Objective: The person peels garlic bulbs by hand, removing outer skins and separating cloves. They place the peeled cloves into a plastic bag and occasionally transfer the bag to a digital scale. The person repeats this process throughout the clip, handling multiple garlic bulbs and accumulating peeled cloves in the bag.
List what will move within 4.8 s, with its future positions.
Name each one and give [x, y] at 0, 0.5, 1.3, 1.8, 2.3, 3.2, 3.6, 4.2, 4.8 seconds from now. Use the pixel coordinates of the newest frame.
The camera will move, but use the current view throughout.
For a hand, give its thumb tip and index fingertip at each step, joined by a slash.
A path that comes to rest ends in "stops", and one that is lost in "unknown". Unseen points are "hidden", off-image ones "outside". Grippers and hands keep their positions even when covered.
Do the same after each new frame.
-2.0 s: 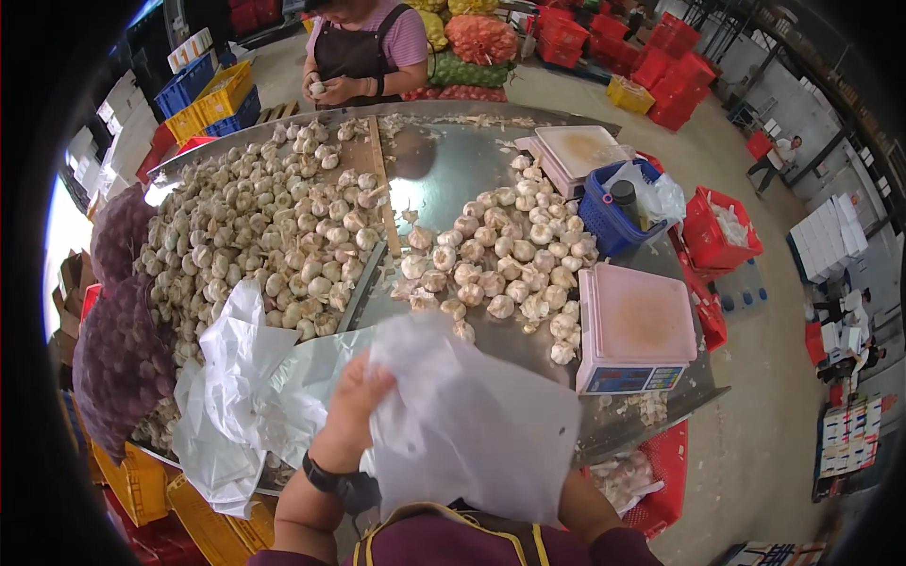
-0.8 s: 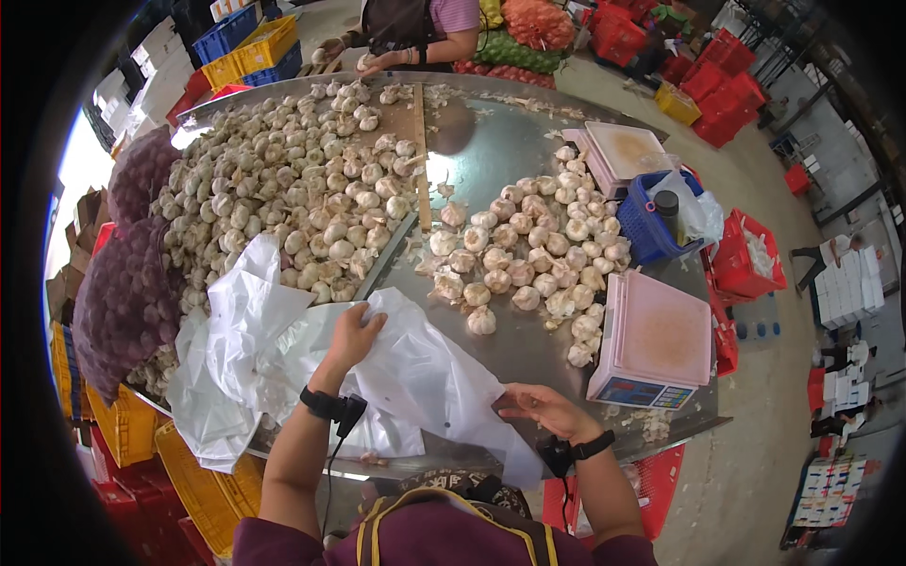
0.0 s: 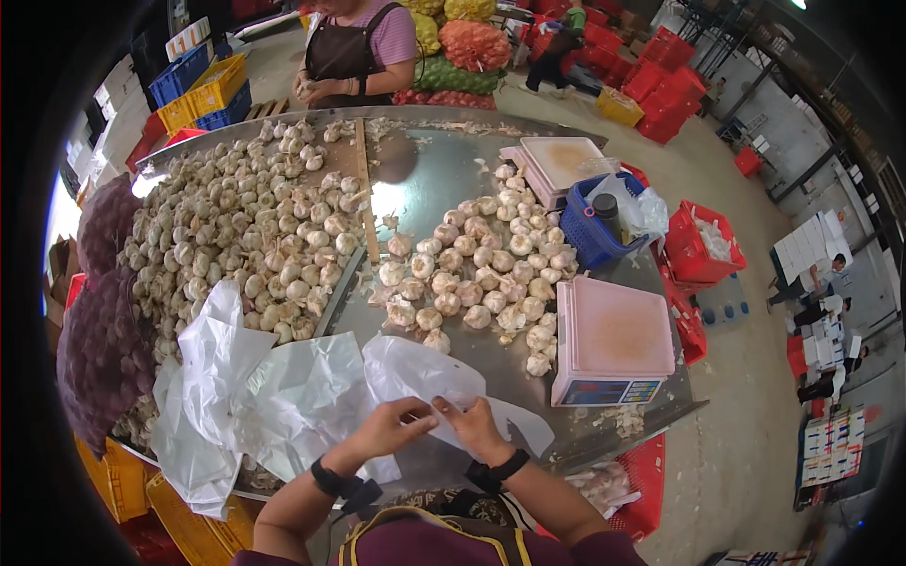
translucent plastic bag: [439, 389] [431, 411] [456, 416] [466, 428] [452, 428] [463, 429] stops
garlic bulb: [392, 273] [392, 273] [392, 273] [392, 273] [393, 275] [440, 405] [444, 416] stops
garlic bulb: [422, 265] [422, 265] [422, 265] [422, 265] [422, 265] [419, 266] [461, 268] [506, 367] [484, 422]
pinkish garlic bulb: [399, 245] [399, 245] [399, 245] [399, 245] [399, 245] [399, 245] [402, 247] [411, 298] [417, 381]
left hand: [424, 415]/[424, 411] [327, 362]/[324, 368] [426, 454]/[423, 451] [438, 457]/[445, 452] [389, 287]/[395, 262] [447, 386]/[449, 369] [406, 256]/[401, 237] [407, 283]/[426, 278] [444, 446]/[452, 435]
right hand: [436, 402]/[441, 414] [545, 428]/[553, 430] [522, 417]/[519, 418] [494, 432]/[491, 403] [496, 423]/[489, 404] [425, 278]/[421, 257] [482, 263]/[464, 260] [505, 365]/[497, 364] [477, 428]/[477, 414]

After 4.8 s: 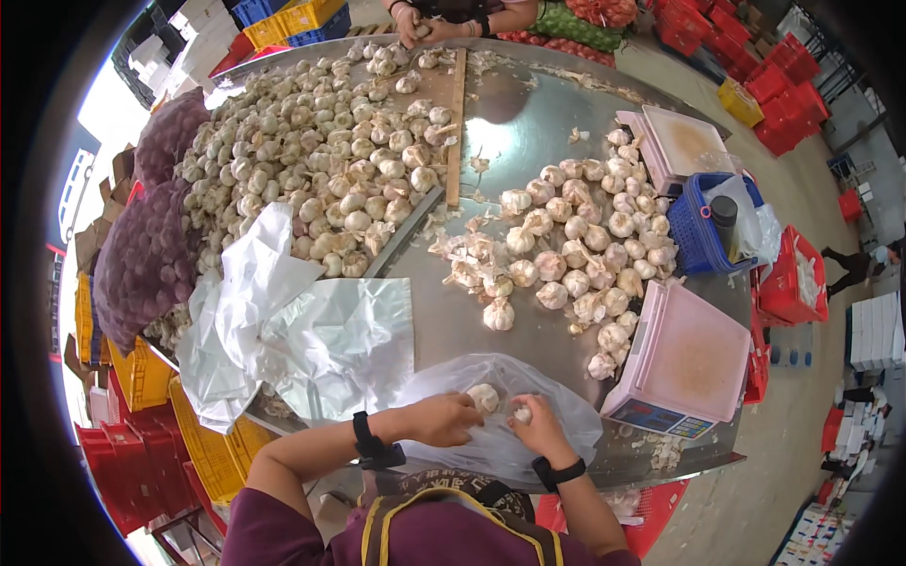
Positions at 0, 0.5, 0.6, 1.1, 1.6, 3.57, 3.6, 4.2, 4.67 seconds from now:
garlic bulb: [522, 415] [513, 436] stops
pinkish garlic bulb: [479, 384] [479, 454] stops
garlic bulb: [522, 272] [504, 283] [506, 282] [474, 352] [484, 400] hidden hidden hidden hidden
garlic bulb: [552, 294] [545, 305] [546, 309] [547, 399] [513, 404] [545, 421] stops
garlic bulb: [498, 314] [498, 314] [498, 314] [498, 314] [498, 314] [489, 413] [489, 413] [500, 396] [503, 402]
left hand: [470, 433]/[483, 423] [503, 300]/[497, 277] [507, 298]/[504, 275] [483, 346]/[499, 349] [486, 421]/[493, 400] [488, 405]/[507, 403] [490, 405]/[507, 403] [501, 384]/[519, 374] [513, 394]/[514, 384]
right hand: [513, 417]/[518, 402] [540, 317]/[545, 294] [539, 314]/[545, 297] [550, 384]/[541, 382] [512, 408]/[522, 383] [505, 436]/[491, 441] [507, 435]/[490, 439] [512, 417]/[512, 380] [515, 419]/[507, 420]

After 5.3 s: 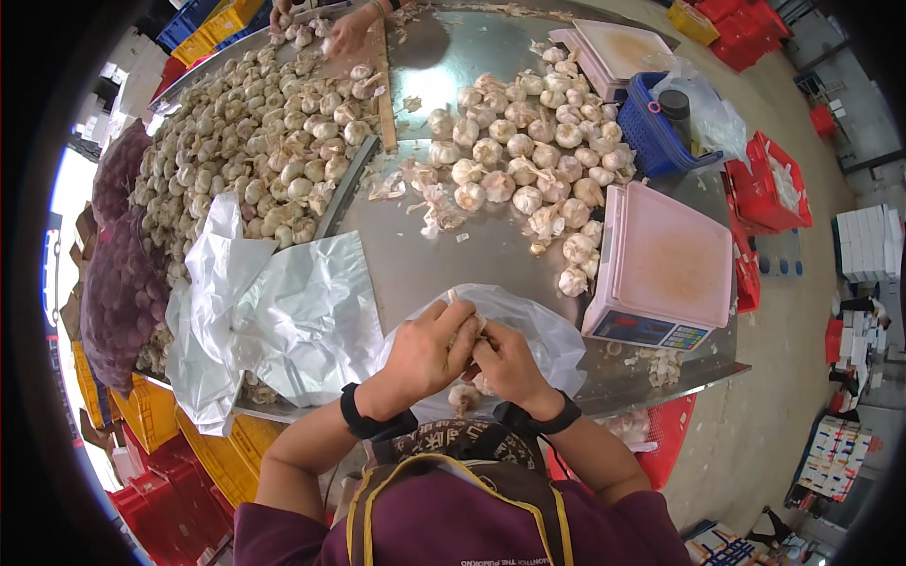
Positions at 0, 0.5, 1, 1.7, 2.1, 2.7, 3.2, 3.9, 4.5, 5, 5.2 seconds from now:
garlic bulb: [469, 328] [468, 317] [468, 363] hidden hidden hidden hidden hidden [457, 362] stops
garlic clove: hidden hidden [528, 325] [459, 351] [463, 359] [452, 361] [435, 342] [325, 352] hidden hidden hidden
garlic bulb: [572, 282] [572, 282] [572, 282] [572, 282] [572, 282] [572, 282] [572, 282] [572, 282] [567, 275] [561, 333] [561, 342]
left hand: [473, 326]/[470, 316] [467, 290]/[472, 291] [476, 381]/[480, 364] [454, 357]/[456, 346] [460, 354]/[458, 360] [446, 353]/[449, 352] [423, 323]/[450, 345] [324, 353]/[324, 345] [191, 353]/[190, 343] [571, 268]/[576, 238] [565, 256]/[567, 242]
right hand: [472, 339]/[462, 344] [464, 342]/[449, 338] [531, 329]/[520, 300] [474, 356]/[459, 341] [475, 367]/[480, 366] [472, 368]/[465, 372] [476, 361]/[466, 365] [445, 359]/[431, 334] [554, 289]/[575, 265] [564, 342]/[564, 320] [563, 327]/[558, 324]

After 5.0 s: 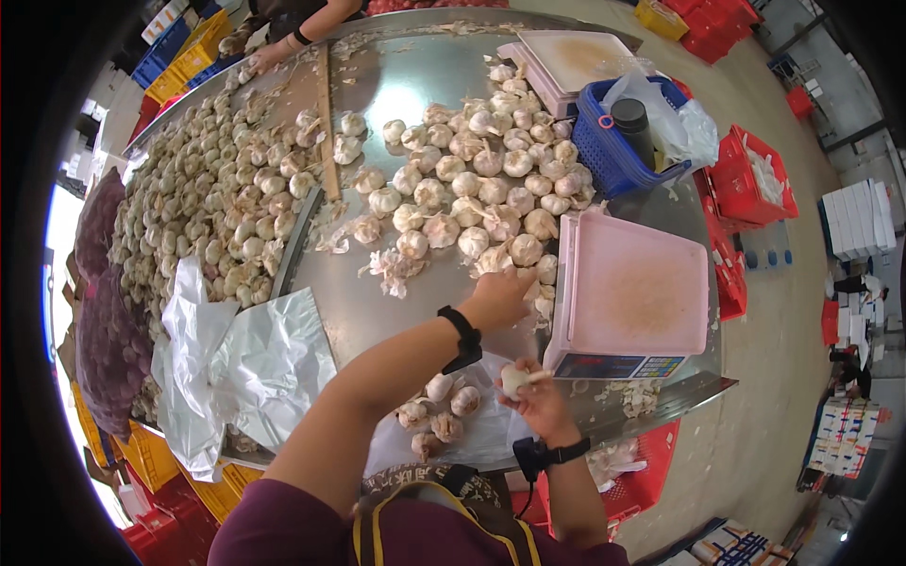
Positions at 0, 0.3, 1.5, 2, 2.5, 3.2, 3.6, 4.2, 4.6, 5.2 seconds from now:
translucent plastic bag: [446, 422] [446, 422] [446, 422] [446, 422] [438, 402] [421, 408] stops
garlic bulb: [515, 381] [517, 389] [502, 428] [483, 460] [485, 449] hidden hidden hidden hidden hidden
garlic bulb: [527, 287] [513, 287] [478, 403] [458, 432] [469, 424] hidden hidden hidden hidden hidden
garlic bulb: [525, 250] [525, 250] [501, 279] [433, 393] [380, 410] hidden hidden hidden hidden hidden
garlic bulb: hidden hidden hidden hidden hidden [396, 254] [411, 216] [398, 264] [416, 269] [375, 319]
garlic bulb: hidden hidden hidden [489, 282] [489, 282] [489, 282] [479, 282] [480, 290] [459, 329] [436, 337]
left hand: [528, 307]/[531, 275] [517, 299]/[522, 281] [491, 290]/[508, 261] [442, 393]/[452, 384] [391, 450]/[392, 431] [355, 426]/[361, 404] [435, 254]/[427, 231] [411, 256]/[419, 262] [420, 251]/[439, 259] [407, 324]/[416, 286]
right hand: [519, 390]/[519, 366] [518, 374]/[513, 371] [494, 400]/[468, 388] [480, 423]/[461, 410] [487, 415]/[468, 412] [437, 408]/[427, 396] [478, 294]/[485, 267] [490, 269]/[475, 264] [460, 300]/[439, 299] [409, 338]/[416, 291]

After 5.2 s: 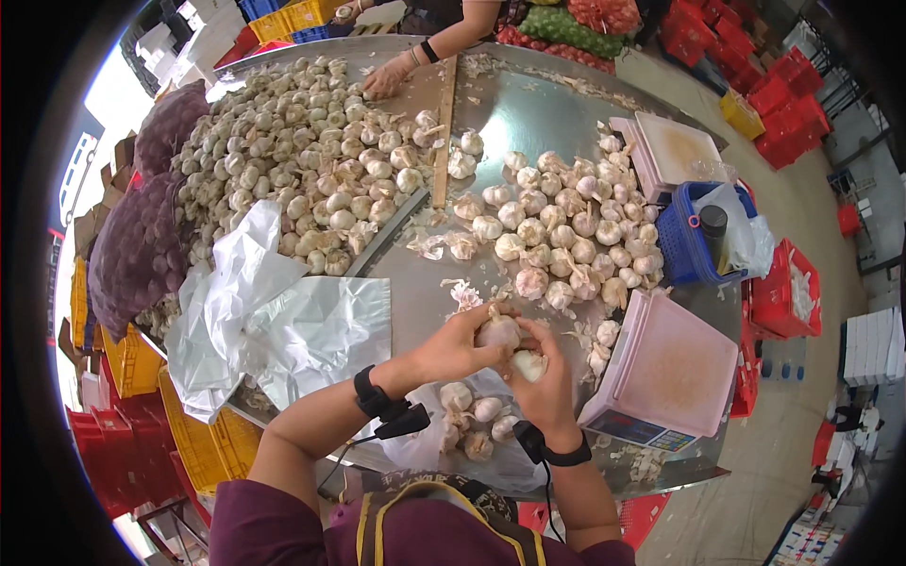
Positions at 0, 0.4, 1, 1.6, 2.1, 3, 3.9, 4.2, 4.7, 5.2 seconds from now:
garlic bulb: [497, 335] [433, 371] [335, 389] hidden hidden hidden hidden hidden hidden hidden
garlic bulb: [528, 365] [512, 415] [451, 437] [493, 411] [465, 430] hidden hidden hidden hidden hidden
garlic bulb: hidden hidden hidden hidden hidden [520, 377] [492, 375] [491, 359] [500, 387] [484, 408]
garlic bulb: hidden hidden hidden hidden [446, 199] [446, 199] [465, 234] [481, 241] [476, 319] [449, 360]
pinkish garlic bulb: hidden hidden hidden hidden hidden [473, 214] [473, 214] [473, 214] [480, 219] [460, 298]
left hand: [507, 347]/[516, 316] [438, 358]/[480, 346] [346, 371]/[388, 349] [168, 377]/[174, 367] [486, 250]/[492, 228] [452, 277]/[456, 253] [460, 248]/[481, 257] [474, 269]/[504, 269] [486, 235]/[479, 218] [438, 267]/[483, 308]
right hand: [502, 359]/[520, 321] [497, 403]/[497, 384] [452, 422]/[446, 411] [503, 396]/[486, 389] [460, 438]/[459, 412] [525, 359]/[520, 355] [495, 350]/[485, 345] [507, 321]/[474, 325] [498, 356]/[478, 334] [489, 377]/[458, 354]

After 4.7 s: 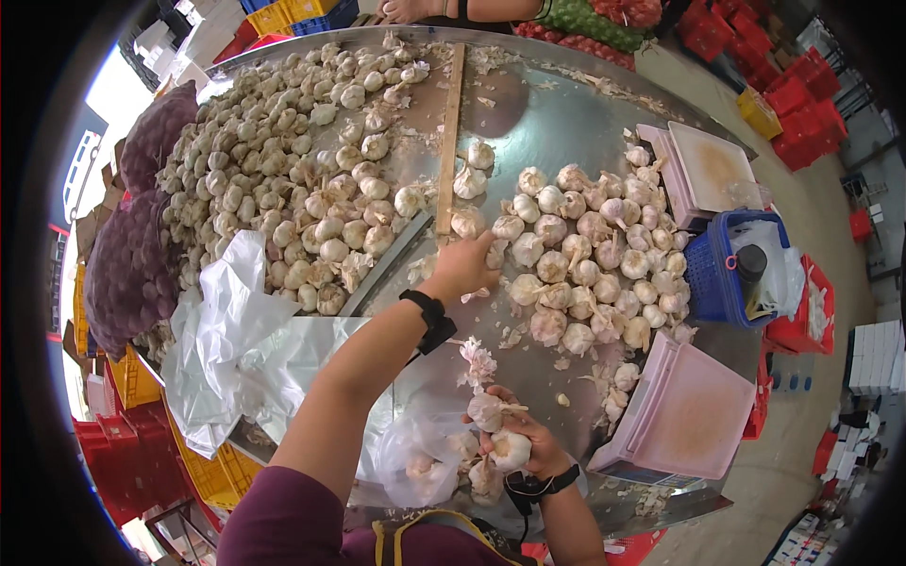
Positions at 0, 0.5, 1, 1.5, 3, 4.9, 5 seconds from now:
translucent plastic bag: [432, 453] [432, 453] [432, 453] [471, 476] [449, 480] stops
garlic bulb: [510, 450] [492, 476] [507, 513] [504, 517] hidden hidden hidden
garlic bulb: [487, 412] [456, 474] hidden hidden hidden hidden hidden
pinkish garlic bulb: [491, 252] [467, 377] [501, 505] [493, 503] hidden hidden hidden
garlic bulb: hidden hidden hidden hidden [534, 376] [498, 455] [453, 420]
left hand: [498, 268]/[490, 246] [441, 332]/[494, 372] [489, 524]/[501, 465] [373, 482]/[375, 478] [537, 392]/[548, 369] [482, 460]/[503, 431] [443, 438]/[447, 398]
right hand: [509, 418]/[488, 389] [499, 450]/[466, 417] [543, 482]/[495, 467] [504, 498]/[494, 470] [553, 386]/[526, 380] [509, 448]/[492, 419] [507, 434]/[493, 416]

